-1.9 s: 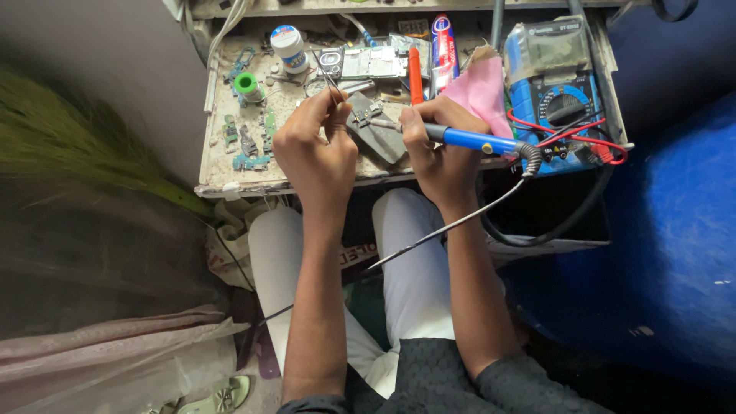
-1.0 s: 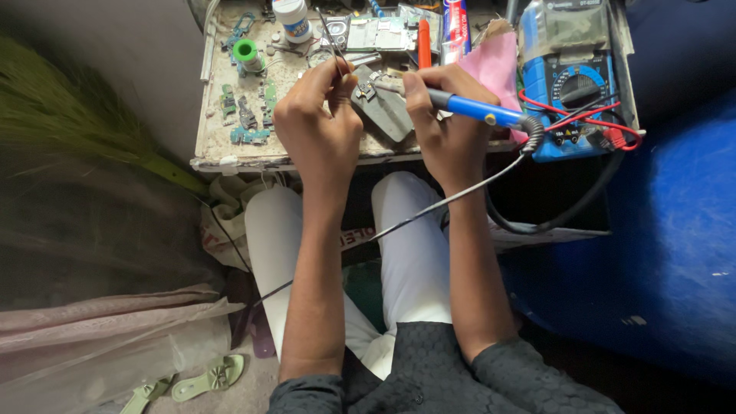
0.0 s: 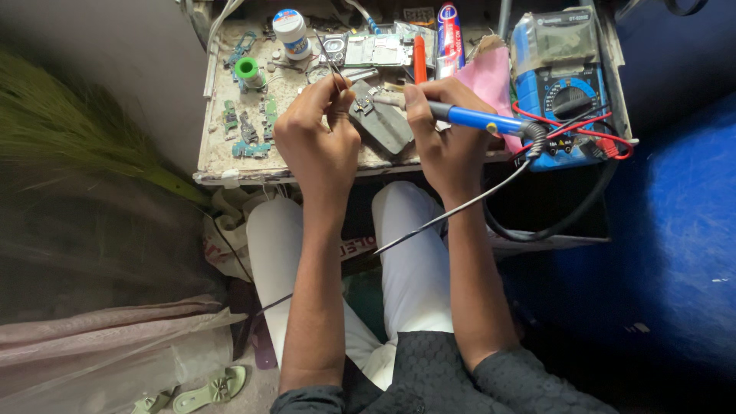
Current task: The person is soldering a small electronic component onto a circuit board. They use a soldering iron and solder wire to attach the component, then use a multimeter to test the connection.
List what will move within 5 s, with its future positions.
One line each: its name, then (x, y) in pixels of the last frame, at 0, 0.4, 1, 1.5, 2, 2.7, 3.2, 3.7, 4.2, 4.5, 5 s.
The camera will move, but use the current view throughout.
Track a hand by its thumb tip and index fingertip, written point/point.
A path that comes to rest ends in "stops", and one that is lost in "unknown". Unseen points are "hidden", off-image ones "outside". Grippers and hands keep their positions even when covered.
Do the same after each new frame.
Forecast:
right hand: (412, 88)/(413, 98) (408, 90)/(411, 98) (412, 90)/(415, 103) (420, 91)/(419, 107) (420, 90)/(421, 108) (423, 91)/(421, 105) (424, 91)/(424, 105) (422, 90)/(422, 105) (422, 86)/(424, 103) (427, 87)/(427, 102) (427, 96)/(429, 111)

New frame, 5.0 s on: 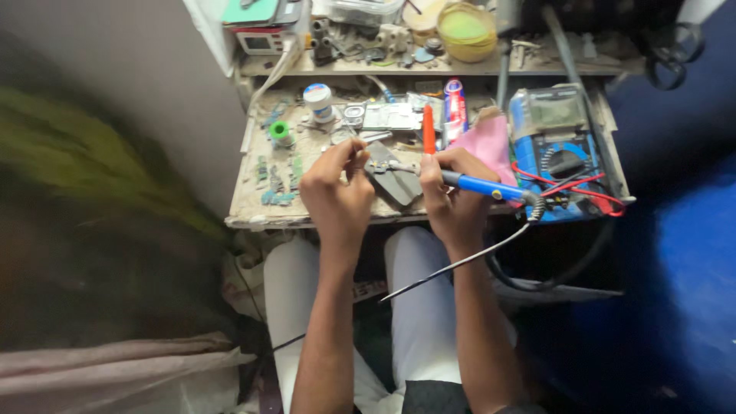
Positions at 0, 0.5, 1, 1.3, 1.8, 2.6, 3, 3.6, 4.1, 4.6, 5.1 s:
blue soldering iron: (465, 182) (463, 180) (461, 179) (458, 179) (449, 185) (462, 157) (460, 159) (462, 157) (463, 149) (451, 133) (463, 139)
right hand: (428, 158)/(430, 171) (430, 156)/(431, 167) (423, 157)/(432, 155) (414, 154)/(430, 165) (407, 160)/(429, 147) (420, 151)/(425, 156) (418, 148)/(425, 155) (418, 147)/(426, 154) (421, 143)/(427, 149) (409, 129)/(417, 142) (421, 135)/(423, 146)

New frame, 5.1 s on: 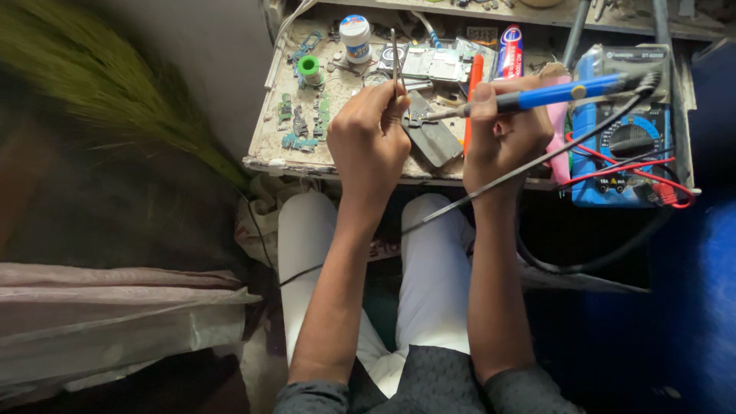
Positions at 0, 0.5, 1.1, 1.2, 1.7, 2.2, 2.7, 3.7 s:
blue soldering iron: (529, 99) (529, 101) (527, 102) (528, 101) (530, 100) (531, 102) (531, 105) (500, 144)
right hand: (480, 88)/(476, 103) (484, 85)/(482, 100) (477, 89)/(478, 101) (479, 90)/(481, 100) (480, 89)/(479, 101) (482, 86)/(482, 100) (485, 90)/(485, 104) (464, 111)/(470, 114)

